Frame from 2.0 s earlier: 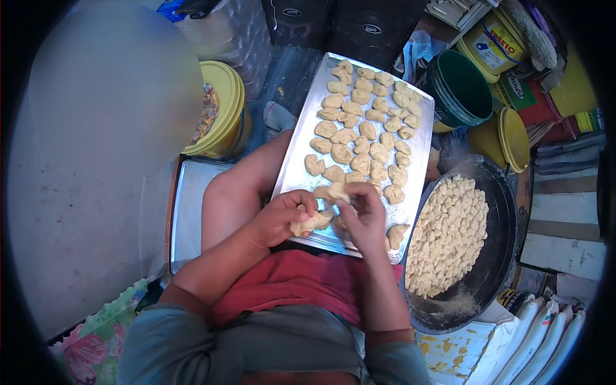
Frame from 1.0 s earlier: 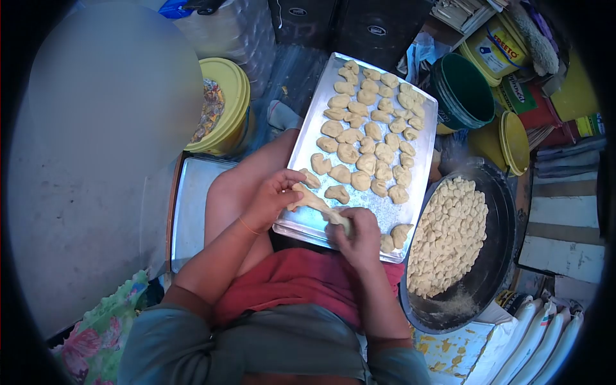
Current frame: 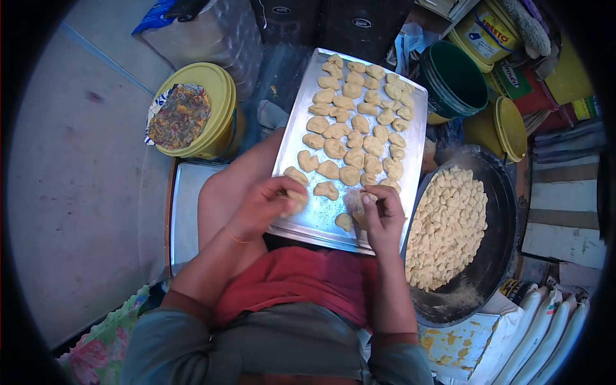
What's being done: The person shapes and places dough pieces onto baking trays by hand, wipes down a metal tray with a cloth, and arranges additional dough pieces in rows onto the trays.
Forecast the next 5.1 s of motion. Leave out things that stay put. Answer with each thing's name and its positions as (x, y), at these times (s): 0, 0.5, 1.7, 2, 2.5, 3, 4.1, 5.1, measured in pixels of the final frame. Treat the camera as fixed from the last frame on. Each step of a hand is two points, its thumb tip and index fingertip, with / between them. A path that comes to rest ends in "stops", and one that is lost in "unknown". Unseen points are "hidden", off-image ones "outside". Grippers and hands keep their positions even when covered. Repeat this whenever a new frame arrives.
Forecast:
pale dough lump: (295, 200) (314, 225) (302, 220) (299, 218) (295, 213) (298, 216) (310, 208) (290, 194)
folded dough piece: (394, 229) (394, 229) (376, 238) (325, 228) (318, 230) (311, 232) hidden (360, 220)
left hand: (294, 203)/(301, 192) (324, 202)/(328, 193) (321, 241)/(328, 227) (301, 225)/(306, 205) (295, 218)/(297, 203) (291, 218)/(296, 206) (303, 213)/(304, 202) (346, 228)/(352, 218)
right hand: (366, 198)/(366, 190) (339, 210)/(347, 196) (371, 247)/(379, 229) (318, 232)/(323, 206) (304, 226)/(304, 208) (309, 225)/(308, 210) (319, 222)/(325, 208) (365, 228)/(370, 217)

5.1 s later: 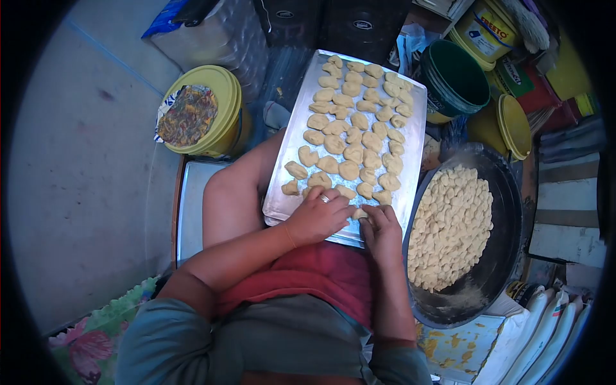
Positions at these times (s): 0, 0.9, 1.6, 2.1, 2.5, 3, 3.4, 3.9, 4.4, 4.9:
left hand: (344, 220)/(350, 211) (341, 225)/(352, 211) (338, 218)/(347, 204) (300, 179)/(304, 163) (305, 184)/(308, 171) (307, 182)/(311, 169) (308, 180)/(310, 168) (307, 175)/(309, 152) (327, 215)/(331, 179) (313, 209)/(322, 183)
right hand: (364, 221)/(368, 210) (389, 207)/(392, 189) (402, 115)/(412, 111) (399, 98)/(407, 87) (380, 215)/(388, 196) (397, 168)/(401, 154) (405, 113)/(410, 108) (390, 93)/(404, 76) (330, 215)/(330, 194) (335, 224)/(332, 204)

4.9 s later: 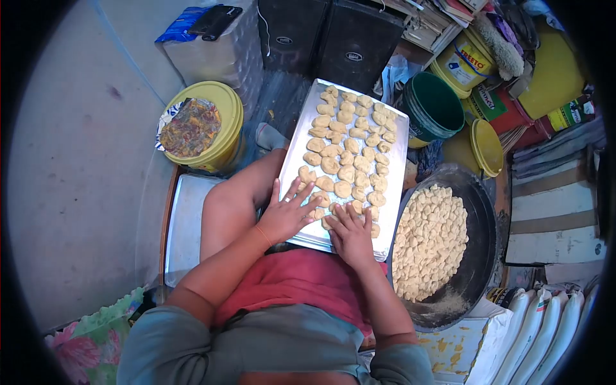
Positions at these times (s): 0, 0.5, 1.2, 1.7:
metal baking tray with rows of dough: (345, 166) (345, 166) (340, 167) (306, 179)
left hand: (311, 221)/(319, 198) (315, 211)/(304, 180) (316, 216)/(311, 185) (183, 220)/(178, 217)
right hand: (331, 234)/(329, 216) (321, 222)/(329, 196) (321, 194)/(336, 172) (211, 230)/(203, 209)

